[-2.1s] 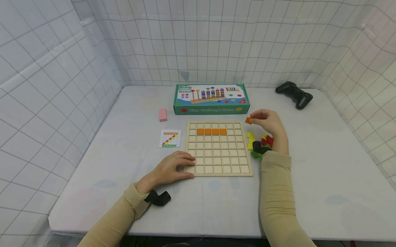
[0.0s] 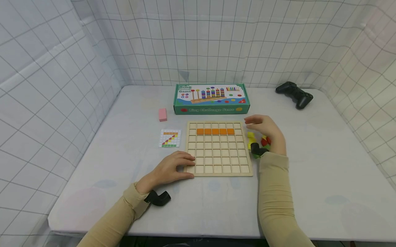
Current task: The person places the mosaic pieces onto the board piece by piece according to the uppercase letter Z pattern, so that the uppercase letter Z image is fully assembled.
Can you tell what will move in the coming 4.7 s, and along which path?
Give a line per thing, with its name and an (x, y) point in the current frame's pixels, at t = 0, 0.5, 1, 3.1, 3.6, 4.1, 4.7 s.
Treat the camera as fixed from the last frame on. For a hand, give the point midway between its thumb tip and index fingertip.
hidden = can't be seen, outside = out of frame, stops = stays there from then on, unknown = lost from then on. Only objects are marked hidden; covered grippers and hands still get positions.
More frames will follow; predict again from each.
yellow square tile: (251, 135) (251, 135) (251, 135) (247, 131) (236, 133) (232, 137) (232, 138)
right hand: (239, 123) (244, 125) (245, 128) (242, 126) (231, 128) (226, 132) (234, 130)

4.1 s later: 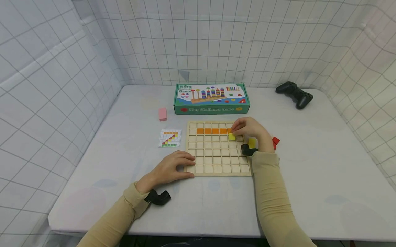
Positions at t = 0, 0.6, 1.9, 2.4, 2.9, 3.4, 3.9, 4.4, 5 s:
yellow square tile: (252, 141) (252, 141) (252, 141) (252, 141) (252, 141) (253, 140) (253, 136) (236, 136) (225, 144)
right hand: (226, 131) (234, 130) (248, 136) (247, 139) (245, 140) (247, 141) (246, 137) (231, 135) (219, 141)

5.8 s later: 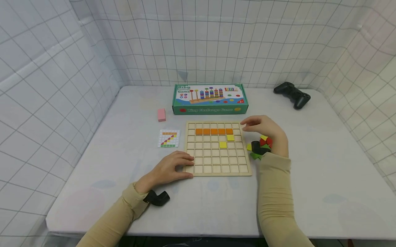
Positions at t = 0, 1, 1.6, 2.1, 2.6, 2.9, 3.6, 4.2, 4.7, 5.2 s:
yellow square tile: (264, 137) (264, 137) (264, 137) (264, 137) (264, 138) (263, 136) (263, 135) (259, 132) (229, 137) (217, 148)
right hand: (236, 126) (251, 125) (254, 127) (255, 129) (256, 131) (256, 133) (256, 134) (251, 130) (223, 133) (211, 143)

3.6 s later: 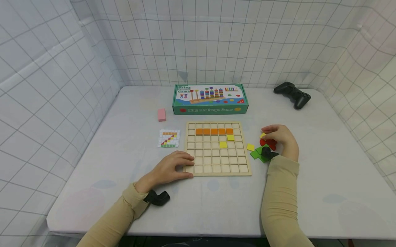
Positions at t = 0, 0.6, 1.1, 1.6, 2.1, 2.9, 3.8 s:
yellow square tile: (263, 135) (259, 132) (229, 137) (217, 147) (216, 152) stops
right hand: (256, 134) (251, 130) (223, 133) (211, 143) (207, 147) (222, 129) (240, 135)

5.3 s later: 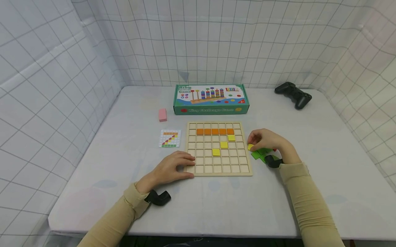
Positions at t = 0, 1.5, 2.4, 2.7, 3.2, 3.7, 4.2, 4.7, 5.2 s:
yellow square tile: (250, 147) (207, 155) (208, 160) stops
right hand: (243, 146) (199, 153) (200, 158) (200, 157) (200, 156) (222, 133) (249, 126) (256, 129) (259, 132)

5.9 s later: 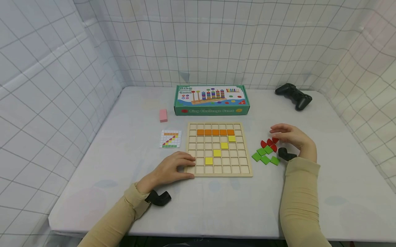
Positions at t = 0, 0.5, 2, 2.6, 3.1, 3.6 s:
red quarter-circle tile: (275, 140) (275, 140) (266, 133) (229, 134) (224, 137) (224, 139)
right hand: (265, 132) (266, 134) (256, 130) (224, 132) (219, 135) (219, 137)

